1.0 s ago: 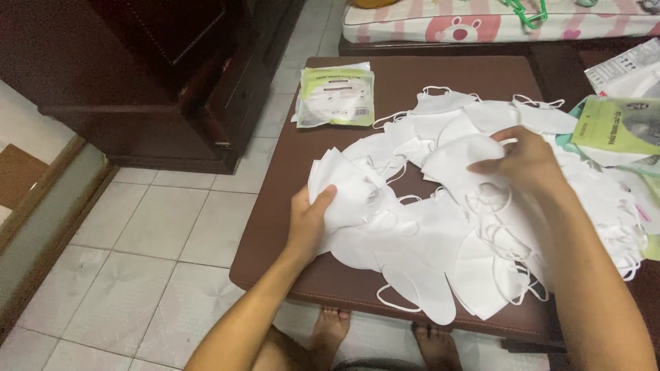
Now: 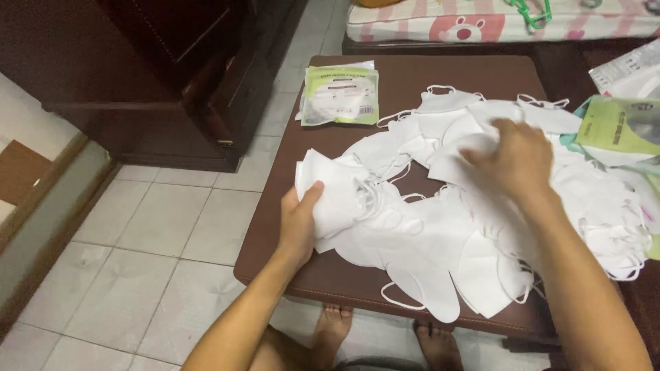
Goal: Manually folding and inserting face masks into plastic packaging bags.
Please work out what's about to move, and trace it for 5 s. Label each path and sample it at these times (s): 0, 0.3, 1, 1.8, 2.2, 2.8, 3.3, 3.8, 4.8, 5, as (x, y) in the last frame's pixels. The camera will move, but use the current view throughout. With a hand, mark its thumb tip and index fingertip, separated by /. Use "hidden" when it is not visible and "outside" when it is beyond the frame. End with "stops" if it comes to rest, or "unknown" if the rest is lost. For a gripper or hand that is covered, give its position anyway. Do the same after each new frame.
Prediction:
stack of folded white masks: (333, 196) (334, 198) (349, 204) (349, 201) (355, 202) (350, 199) (348, 200) (349, 198) (340, 200) (335, 199)
white face mask: (466, 162) (467, 168) (353, 198) (352, 200) hidden hidden hidden hidden hidden hidden
white face mask: hidden hidden (455, 160) (456, 161) (471, 111) (357, 196) (348, 199) (348, 197) hidden hidden
white face mask: hidden hidden hidden hidden hidden (478, 146) (478, 146) (520, 84) (342, 198) (338, 197)
left hand: (317, 186)/(326, 188) (317, 191)/(328, 188) (319, 176)/(345, 183) (339, 192)/(340, 190) (342, 190)/(346, 190) (338, 184)/(344, 190) (330, 193)/(337, 183) (329, 190)/(336, 182) (324, 183)/(326, 188) (321, 184)/(324, 187)
right hand: (461, 160)/(489, 127) (491, 172)/(506, 149) (353, 230)/(352, 230) (472, 174)/(495, 146) (471, 152)/(475, 152) (374, 228)/(377, 217) (505, 149)/(503, 123) (571, 76)/(580, 77) (472, 170)/(476, 139) (484, 179)/(476, 157)

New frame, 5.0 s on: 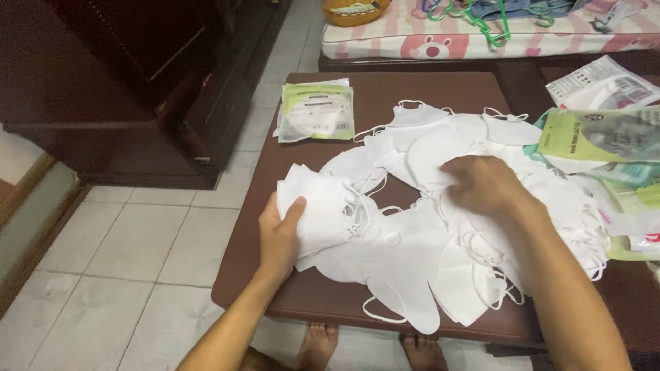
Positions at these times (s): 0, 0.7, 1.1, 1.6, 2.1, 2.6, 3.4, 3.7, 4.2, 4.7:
stack of folded white masks: (316, 210) (313, 202) (328, 200) (308, 207) (302, 204) (305, 201) (302, 201) (309, 202) stops
white face mask: (476, 206) (532, 109) (331, 200) (311, 207) (304, 203) hidden hidden hidden hidden hidden
white face mask: hidden hidden hidden (490, 216) (493, 208) (520, 135) (515, 161) hidden hidden hidden
white face mask: (443, 153) (443, 153) (443, 153) (443, 153) (443, 153) (443, 153) (419, 143) (446, 98) (459, 160) hidden
left hand: (301, 195)/(304, 198) (296, 197)/(298, 187) (315, 198)/(313, 190) (286, 192)/(292, 194) (280, 186)/(288, 196) (284, 193)/(290, 187) (277, 185)/(288, 190) (287, 194)/(294, 193) stops
right hand: (458, 188)/(449, 167) (562, 98)/(564, 87) (374, 197)/(368, 161) (353, 195)/(341, 161) (461, 177)/(459, 149) (555, 148)/(570, 126) (420, 143)/(413, 137) (485, 102)/(490, 93) (488, 142)/(497, 117) (419, 109)/(424, 108)

